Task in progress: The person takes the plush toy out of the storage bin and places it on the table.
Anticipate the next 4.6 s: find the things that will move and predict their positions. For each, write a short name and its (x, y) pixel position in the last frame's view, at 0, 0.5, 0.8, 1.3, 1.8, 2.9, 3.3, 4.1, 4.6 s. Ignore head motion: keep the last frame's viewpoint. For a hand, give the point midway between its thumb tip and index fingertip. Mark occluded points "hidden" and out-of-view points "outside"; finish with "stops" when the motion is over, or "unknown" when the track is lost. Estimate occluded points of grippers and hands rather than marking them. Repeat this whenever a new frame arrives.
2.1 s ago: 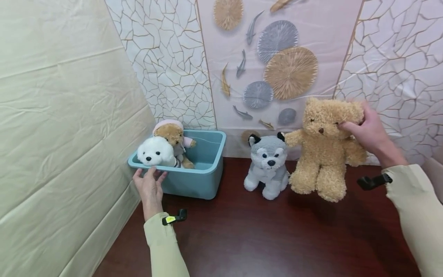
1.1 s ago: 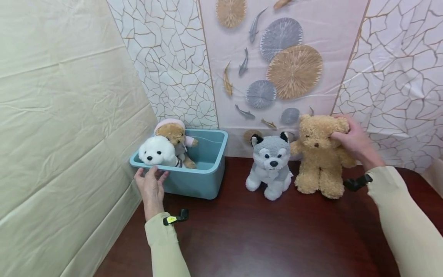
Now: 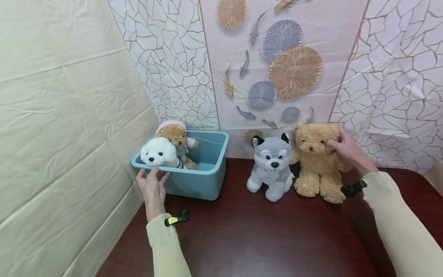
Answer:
right hand: (328, 135) (339, 131) (345, 127) (343, 118) (326, 115) (278, 116) (265, 116) (228, 123) (203, 132)

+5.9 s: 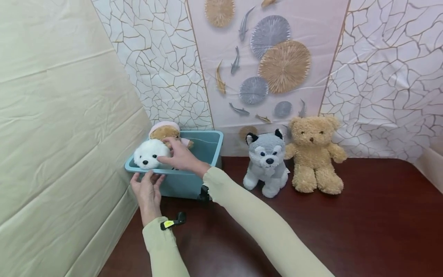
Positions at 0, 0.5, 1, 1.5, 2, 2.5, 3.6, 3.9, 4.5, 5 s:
white plush puppy with striped harness: (152, 155) (151, 155) (150, 155) (150, 155) (151, 155) (147, 155) (149, 156) (150, 156) (159, 150) (169, 146)
right hand: (166, 148) (163, 149) (159, 151) (161, 150) (165, 149) (154, 150) (155, 151) (157, 152) (163, 143) (170, 136)

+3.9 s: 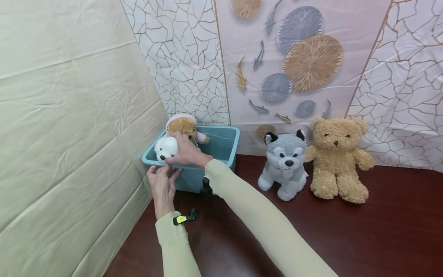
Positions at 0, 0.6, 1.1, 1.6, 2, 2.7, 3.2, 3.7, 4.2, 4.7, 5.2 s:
white plush puppy with striped harness: (166, 150) (175, 145) (186, 141) (191, 138) (195, 136) (206, 131) (218, 128) (235, 132) (251, 147) (264, 166) (271, 185)
right hand: (174, 147) (180, 138) (187, 132) (193, 126) (196, 122) (207, 109) (224, 102) (244, 105) (259, 119) (270, 141) (278, 161)

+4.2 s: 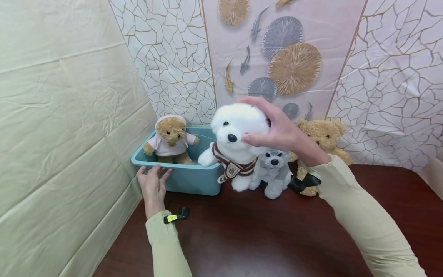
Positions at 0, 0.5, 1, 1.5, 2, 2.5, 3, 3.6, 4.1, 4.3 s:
white plush puppy with striped harness: (237, 145) (250, 163) (257, 181) (264, 197) (269, 206) (273, 211) (273, 215) stops
right hand: (245, 120) (255, 140) (263, 159) (268, 176) (271, 188) (275, 196) (272, 203) (272, 202) (272, 196) (271, 193)

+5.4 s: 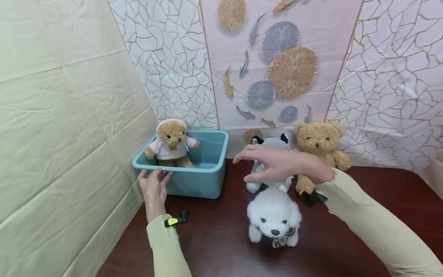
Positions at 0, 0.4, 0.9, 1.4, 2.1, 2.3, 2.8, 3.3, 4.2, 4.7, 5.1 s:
right hand: (243, 170) (233, 160) (224, 148) (212, 144) (203, 139) (199, 137) (193, 132) (188, 130) (182, 131) (181, 133) (184, 130)

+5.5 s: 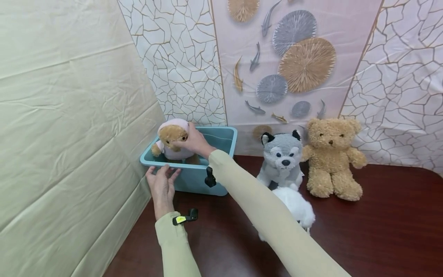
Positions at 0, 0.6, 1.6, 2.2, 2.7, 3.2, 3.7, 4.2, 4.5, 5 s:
small teddy bear in pink hoodie: (176, 144) (171, 146) (178, 148) (191, 136) (196, 129) (203, 119) (216, 105) (238, 93) (259, 89) (286, 94)
right hand: (185, 132) (179, 141) (175, 133) (190, 114) (196, 100) (205, 86) (227, 67) (259, 49) (288, 42) (323, 45)

